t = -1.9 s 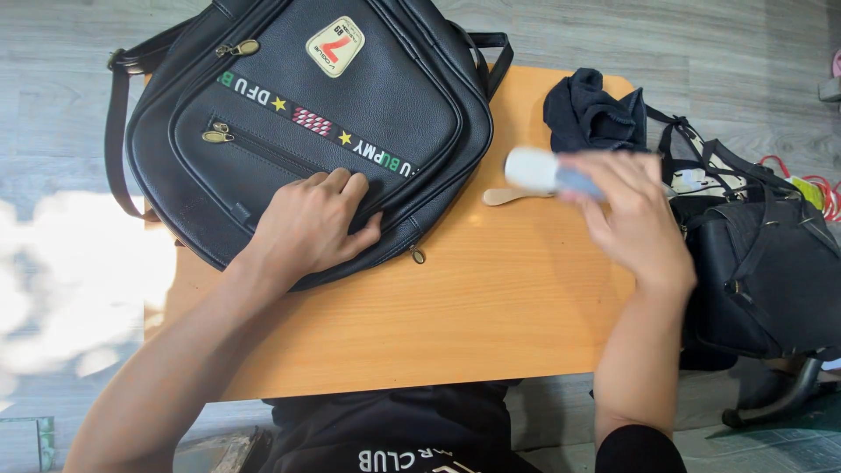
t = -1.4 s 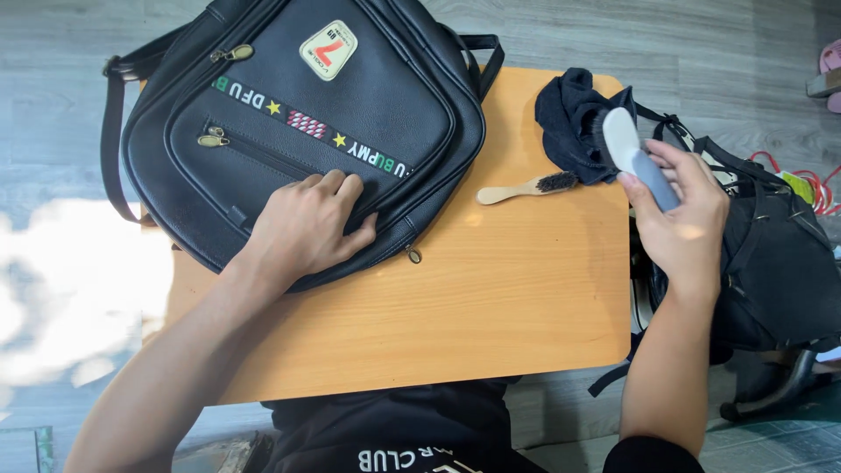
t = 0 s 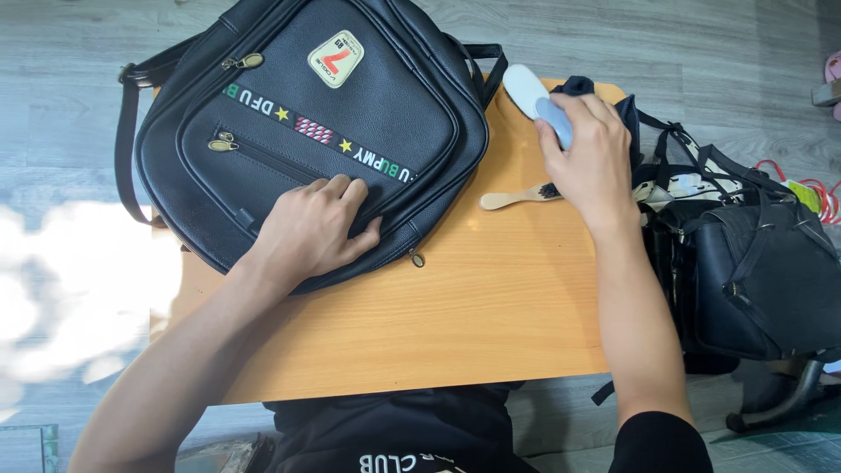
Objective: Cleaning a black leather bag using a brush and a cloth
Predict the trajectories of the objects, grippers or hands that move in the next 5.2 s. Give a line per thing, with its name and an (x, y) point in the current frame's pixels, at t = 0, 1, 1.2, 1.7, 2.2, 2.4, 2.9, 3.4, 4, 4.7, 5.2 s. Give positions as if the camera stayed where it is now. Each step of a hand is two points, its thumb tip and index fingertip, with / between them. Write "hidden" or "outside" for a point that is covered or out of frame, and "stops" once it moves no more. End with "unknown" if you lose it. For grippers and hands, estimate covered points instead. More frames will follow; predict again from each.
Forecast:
black leather backpack: (313, 135) (313, 135) (313, 135) (313, 135) (313, 135) (313, 135) (313, 135) (326, 144) (362, 164) (362, 172) (363, 172)
white brush with gray-blue handle: (543, 108) (526, 129) stops
small wooden brush: (524, 196) (487, 200) (489, 218) (505, 261) (505, 169) (465, 195) (474, 188) (467, 193) (470, 192) (439, 191) (399, 244)
left hand: (379, 219)/(355, 202) (380, 220)/(354, 201) (381, 221)/(354, 202) (379, 223)/(354, 203) (423, 280)/(381, 173) (416, 262)/(379, 175) (265, 112)/(208, 55) (278, 113)/(197, 83) (283, 83)/(261, 48) (282, 90)/(261, 56) (285, 90)/(261, 55)
right hand: (538, 121)/(551, 98) (507, 208)/(485, 184) (508, 223)/(494, 205) (534, 263)/(537, 250) (529, 207)/(500, 179) (496, 229)/(475, 192) (492, 206)/(490, 220) (488, 206)/(493, 229) (496, 209)/(495, 185) (458, 215)/(470, 218) (431, 257)/(429, 252)

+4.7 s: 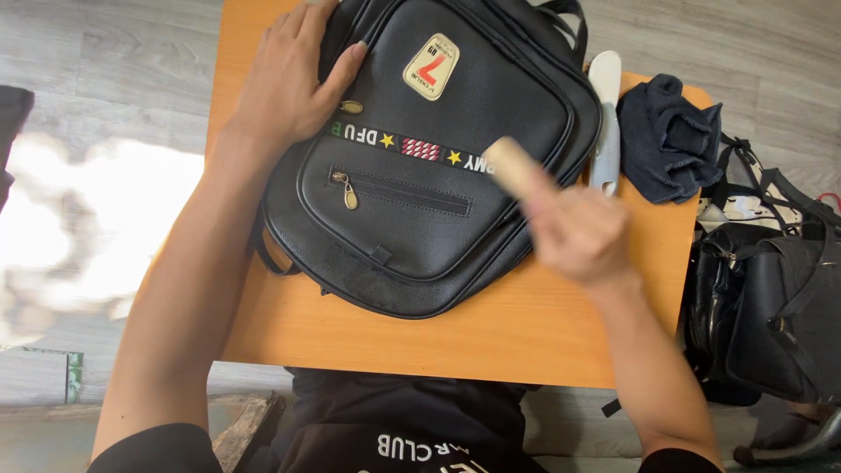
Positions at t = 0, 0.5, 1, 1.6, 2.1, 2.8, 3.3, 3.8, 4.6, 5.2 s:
small wooden brush: (526, 181) (469, 232) (441, 268) (447, 260) (472, 207) (456, 237) (496, 184) (504, 182) (438, 257) (487, 193)
left hand: (361, 48)/(342, 8) (363, 49)/(342, 7) (362, 49)/(341, 7) (361, 51)/(341, 8) (364, 50)/(342, 4) (389, 65)/(377, 50) (541, 471)/(512, 441) (486, 450)/(493, 446) (416, 132)/(431, 114) (408, 155)/(397, 64)
right hand: (525, 208)/(538, 213) (489, 249)/(488, 243) (464, 270)/(452, 249) (478, 260)/(455, 250) (497, 230)/(489, 233) (479, 238)/(474, 232) (508, 201)/(505, 180) (512, 202)/(507, 179) (468, 261)/(443, 248) (515, 207)/(502, 189)

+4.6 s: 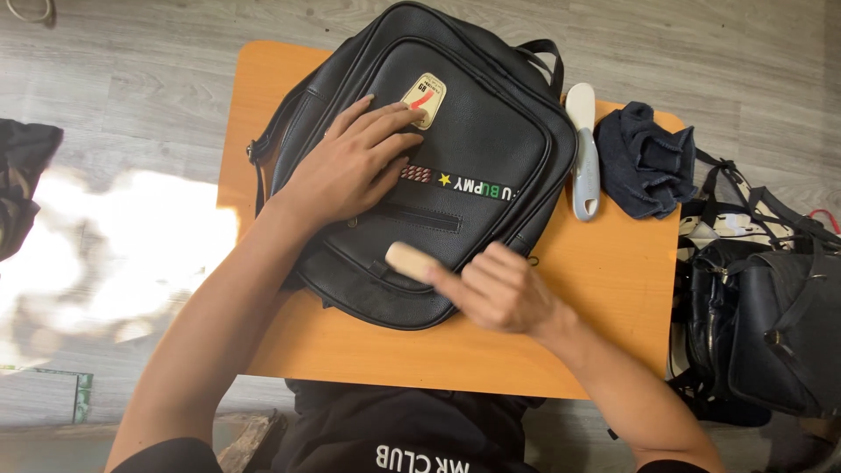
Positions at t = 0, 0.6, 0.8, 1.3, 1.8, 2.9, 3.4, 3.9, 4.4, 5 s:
small wooden brush: (427, 269) (470, 211) (496, 191) (472, 204) (442, 241) (416, 293) (422, 184) (418, 175) (420, 152) (384, 215)
left hand: (405, 159)/(417, 143) (398, 179)/(386, 102) (393, 184)/(392, 105) (383, 149)/(381, 103) (383, 155)/(386, 109) (378, 156)/(377, 103) (370, 146)/(375, 98) (363, 139)/(374, 98) (340, 129)/(371, 100) (337, 130)/(372, 99)
right hand: (455, 273)/(431, 261) (496, 223)/(482, 207) (496, 218)/(494, 204) (484, 230)/(478, 213) (457, 262)/(448, 240) (448, 274)/(441, 266) (441, 210)/(425, 185) (442, 205)/(423, 177) (433, 175)/(427, 143) (417, 211)/(396, 191)

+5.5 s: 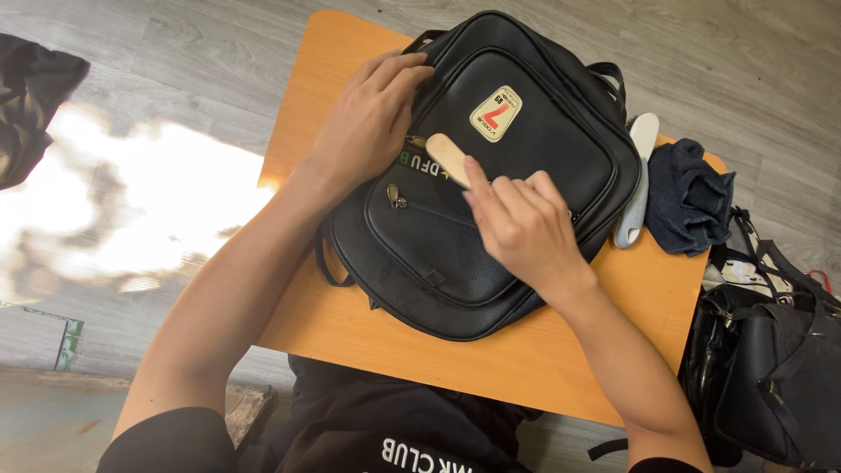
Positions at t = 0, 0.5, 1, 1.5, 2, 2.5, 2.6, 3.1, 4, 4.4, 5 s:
small wooden brush: (459, 167) (435, 186) (419, 219) (419, 215) (421, 206) (433, 205) (477, 155) (503, 127) (550, 101) (551, 101) (530, 118)
left hand: (408, 93)/(431, 71) (384, 121)/(431, 84) (382, 122)/(430, 83) (382, 123)/(431, 84) (382, 123)/(431, 83) (383, 118)/(431, 85) (385, 112)/(431, 83) (396, 106)/(432, 80) (393, 106)/(431, 79) (391, 107)/(431, 79) (398, 102)/(433, 80)
right hand: (468, 197)/(465, 163) (447, 223)/(427, 194) (445, 231)/(421, 205) (461, 221)/(424, 199) (456, 220)/(420, 200) (469, 215)/(440, 192) (488, 186)/(469, 162) (515, 155)/(507, 122) (550, 131)/(552, 98) (550, 132)/(553, 99) (531, 155)/(518, 120)

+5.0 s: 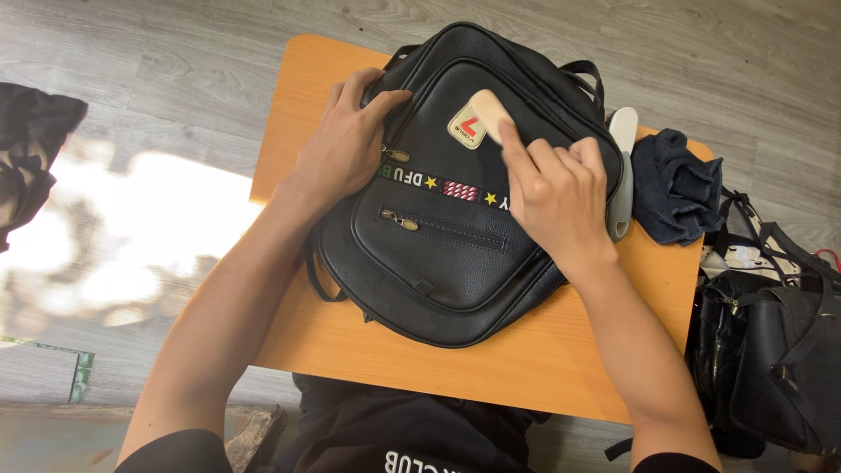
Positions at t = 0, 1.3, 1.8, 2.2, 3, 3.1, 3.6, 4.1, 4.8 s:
black leather backpack: (464, 185) (473, 217) stops
small wooden brush: (501, 125) (459, 151) (462, 137) (464, 139) (476, 140) (440, 198) (464, 150) (430, 204) (445, 195)
left hand: (373, 119)/(405, 95) (410, 130)/(402, 96) stops
right hand: (506, 160)/(488, 128) (476, 175)/(458, 149) (477, 170)/(453, 137) (481, 173)/(464, 145) (480, 182)/(465, 160) (466, 206)/(445, 185) (473, 186)/(458, 161) (446, 225)/(423, 203) (460, 221)/(452, 201)

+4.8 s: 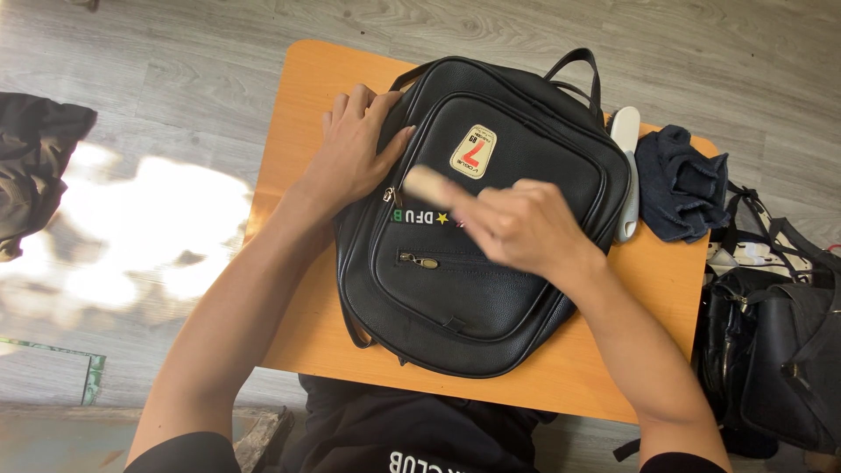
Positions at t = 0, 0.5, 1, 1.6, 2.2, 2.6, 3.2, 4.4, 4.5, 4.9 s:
small wooden brush: (444, 194) (420, 250) (444, 196) (472, 160) (519, 122) (491, 176) (462, 211) (534, 144) (512, 168) (501, 206)
left hand: (410, 131)/(401, 99) (411, 129)/(402, 99) (398, 116)/(402, 100) (405, 121)/(402, 99) (401, 119)/(401, 100) stops
right hand: (460, 220)/(452, 200) (448, 253)/(417, 230) (457, 231)/(432, 204) (476, 202)/(459, 163) (520, 158)/(502, 125) (518, 184)/(490, 162) (498, 240)/(436, 216) (543, 170)/(520, 142) (532, 194)/(501, 167) (531, 211)/(512, 176)

